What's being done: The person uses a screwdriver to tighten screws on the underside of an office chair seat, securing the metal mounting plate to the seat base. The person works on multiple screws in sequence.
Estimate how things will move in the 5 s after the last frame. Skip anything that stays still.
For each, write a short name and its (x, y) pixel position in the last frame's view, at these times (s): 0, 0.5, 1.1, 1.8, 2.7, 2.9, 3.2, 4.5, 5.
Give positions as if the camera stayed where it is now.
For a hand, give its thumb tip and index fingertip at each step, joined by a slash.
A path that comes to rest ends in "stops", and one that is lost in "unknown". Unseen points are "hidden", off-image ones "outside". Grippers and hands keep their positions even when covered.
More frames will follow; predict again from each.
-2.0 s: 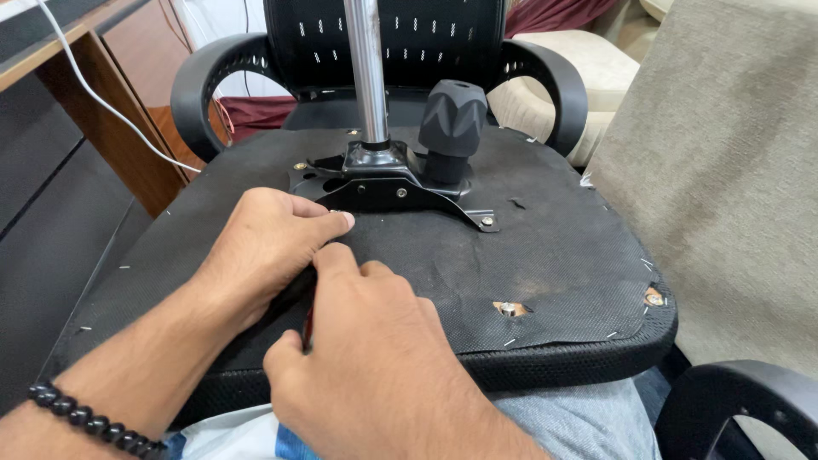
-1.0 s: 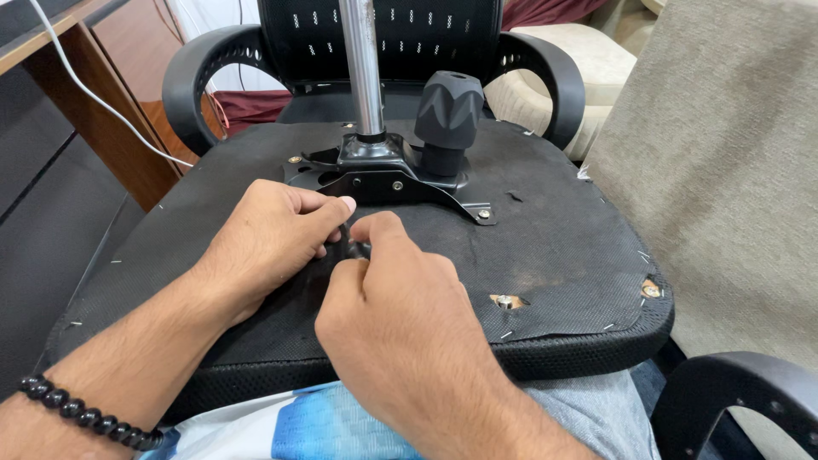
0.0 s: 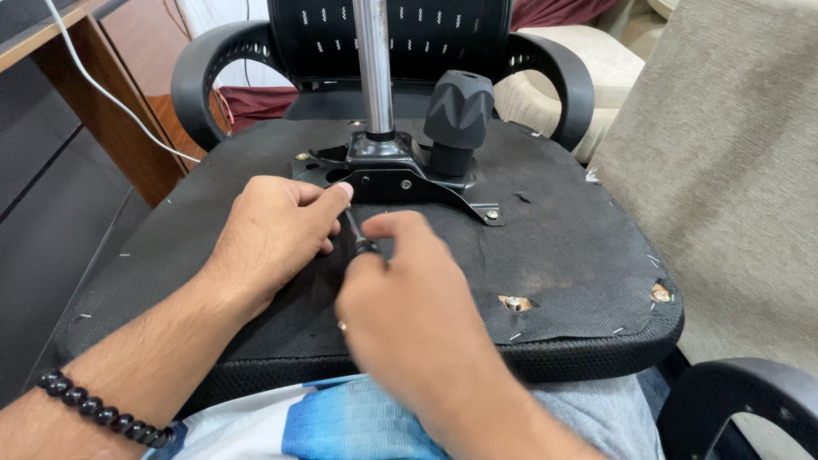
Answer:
red and black screwdriver: (366, 248) (374, 255) (297, 307) (350, 288) (322, 306) (314, 303) (337, 291) (316, 282) (323, 284)
left hand: (347, 191)/(341, 230) (351, 192)/(347, 230) (344, 203)/(349, 226) (350, 208)/(351, 219) (347, 205)/(343, 212) stops
right hand: (360, 259)/(370, 226) (346, 270)/(393, 235) (282, 373)/(272, 284) (315, 333)/(384, 326) (279, 393)/(301, 307) (263, 377)/(301, 297) (273, 342)/(344, 304) (286, 387)/(262, 323) (292, 378)/(340, 318)

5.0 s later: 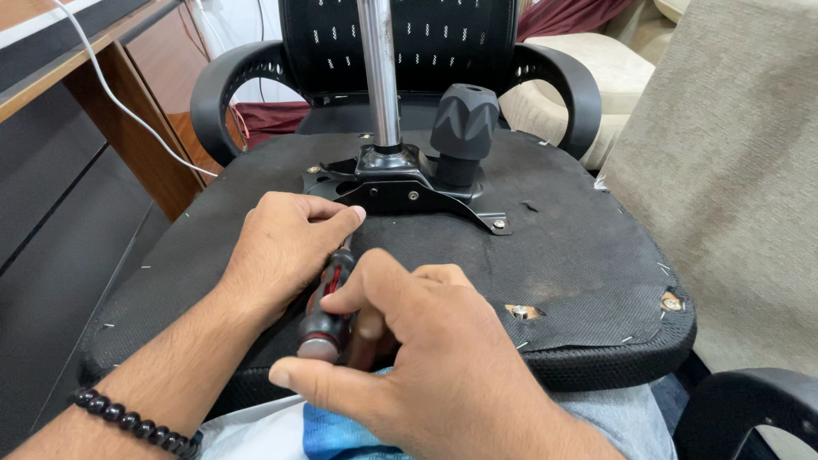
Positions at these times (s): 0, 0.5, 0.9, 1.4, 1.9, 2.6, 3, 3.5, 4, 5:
red and black screwdriver: (331, 291) (330, 297) (395, 268) (382, 296) (356, 252) (366, 266) (377, 269) (366, 280) (333, 309) (324, 311)
left hand: (357, 213)/(351, 222) (359, 213)/(353, 222) (361, 211)/(356, 224) (344, 219)/(347, 224) (342, 226)/(344, 227) (344, 231)/(354, 244) (357, 212)/(349, 230) (356, 208)/(349, 231) (353, 218)/(345, 227) (354, 217)/(345, 223)
right hand: (300, 383)/(347, 325) (292, 369)/(339, 300) (368, 273)/(396, 258) (353, 319)/(371, 280) (366, 259)/(355, 289) (360, 305)/(389, 298) (356, 293)/(388, 269) (323, 233)/(333, 259) (306, 284)/(326, 332) (298, 294)/(326, 332)

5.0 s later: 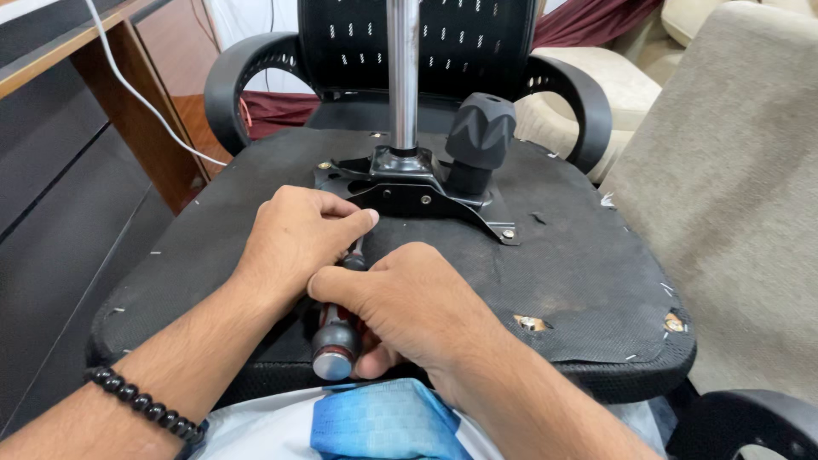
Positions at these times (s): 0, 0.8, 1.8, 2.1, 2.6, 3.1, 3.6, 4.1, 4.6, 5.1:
red and black screwdriver: (341, 310) (352, 312) (368, 306) (379, 268) (329, 303) (308, 275) (304, 299) (298, 322) (316, 319) (307, 326)
right hand: (317, 292)/(342, 331) (326, 279)/(342, 323) (354, 245)/(351, 278) (320, 275)/(355, 236) (293, 385)/(283, 289) (230, 337)/(294, 254) (313, 339)/(277, 281) (314, 354)/(272, 315) (321, 349)/(301, 310) (311, 352)/(247, 315)

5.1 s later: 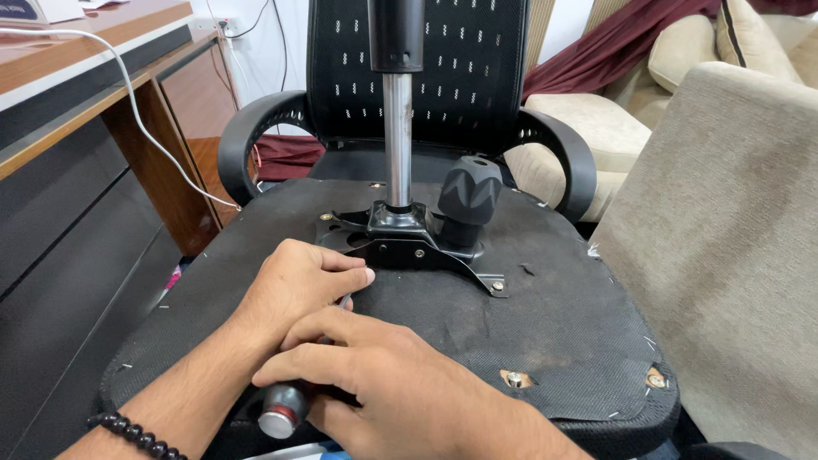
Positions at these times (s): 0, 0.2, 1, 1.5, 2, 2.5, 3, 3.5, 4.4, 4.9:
red and black screwdriver: (300, 387) (305, 389) (296, 385) (316, 375) (304, 386) (302, 385) (305, 376) (308, 368) (303, 377) (328, 363)
left hand: (369, 273)/(360, 274) (372, 272)/(362, 273) (369, 278)/(361, 279) (371, 275)/(374, 284) (370, 278)/(359, 275) (369, 276)/(359, 274) (370, 274)/(362, 281) (365, 275)/(362, 284) (367, 271)/(356, 290) (371, 271)/(364, 293)
right hand: (303, 412)/(246, 378) (324, 416)/(279, 379) (318, 413)/(266, 375) (315, 398)/(312, 365) (315, 415)/(281, 381) (311, 417)/(275, 379) (307, 407)/(291, 365) (314, 418)/(266, 376) (324, 412)/(260, 377) (310, 401)/(338, 357)

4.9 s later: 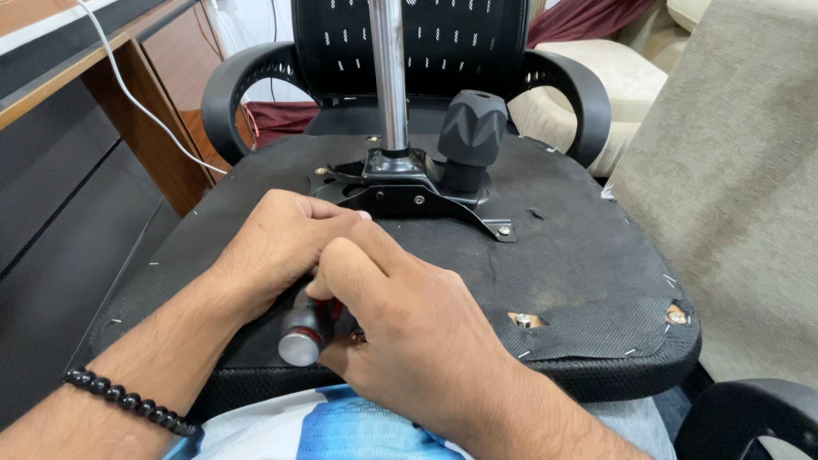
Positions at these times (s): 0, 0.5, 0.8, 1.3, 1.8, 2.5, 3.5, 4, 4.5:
red and black screwdriver: (317, 307) (309, 325) (316, 316) (414, 279) (421, 278) (411, 146) (394, 155) (397, 165) (401, 163)
left hand: (366, 218)/(361, 243) (349, 223)/(338, 261) (351, 219)/(346, 249) (356, 217)/(355, 245) (300, 172)/(313, 176) (309, 209)/(309, 187) (336, 209)/(341, 204) (337, 217)/(337, 208) (339, 214)/(338, 201)
right hand: (300, 346)/(327, 299) (313, 356)/(280, 329) (314, 352)/(286, 309) (389, 278)/(416, 263) (405, 288)/(426, 258) (389, 158)/(437, 115) (379, 135)/(392, 145) (401, 148)/(408, 168) (401, 148)/(406, 167)

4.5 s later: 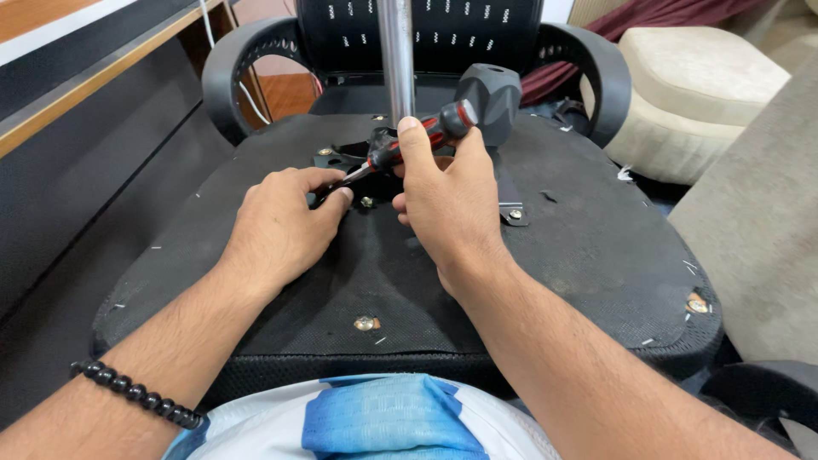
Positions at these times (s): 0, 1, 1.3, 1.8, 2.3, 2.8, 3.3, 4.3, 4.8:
red and black screwdriver: (409, 143) (412, 143) (414, 144) (311, 191) (335, 181) (376, 147) (387, 152) (371, 139) (356, 139)
left hand: (344, 197)/(343, 183) (343, 189)/(343, 183) (349, 188)/(346, 180) (325, 211)/(327, 209) (337, 209)/(333, 209) (342, 195)/(335, 191) (347, 197)/(339, 195) (341, 190)/(341, 186) (340, 191)/(340, 190)
right hand: (409, 126)/(414, 147) (409, 131)/(416, 148) (411, 133)/(416, 151) (277, 212)/(289, 168) (286, 190)/(314, 152) (348, 148)/(376, 133) (361, 137)/(408, 147) (368, 151)/(385, 81) (345, 147)/(371, 87)

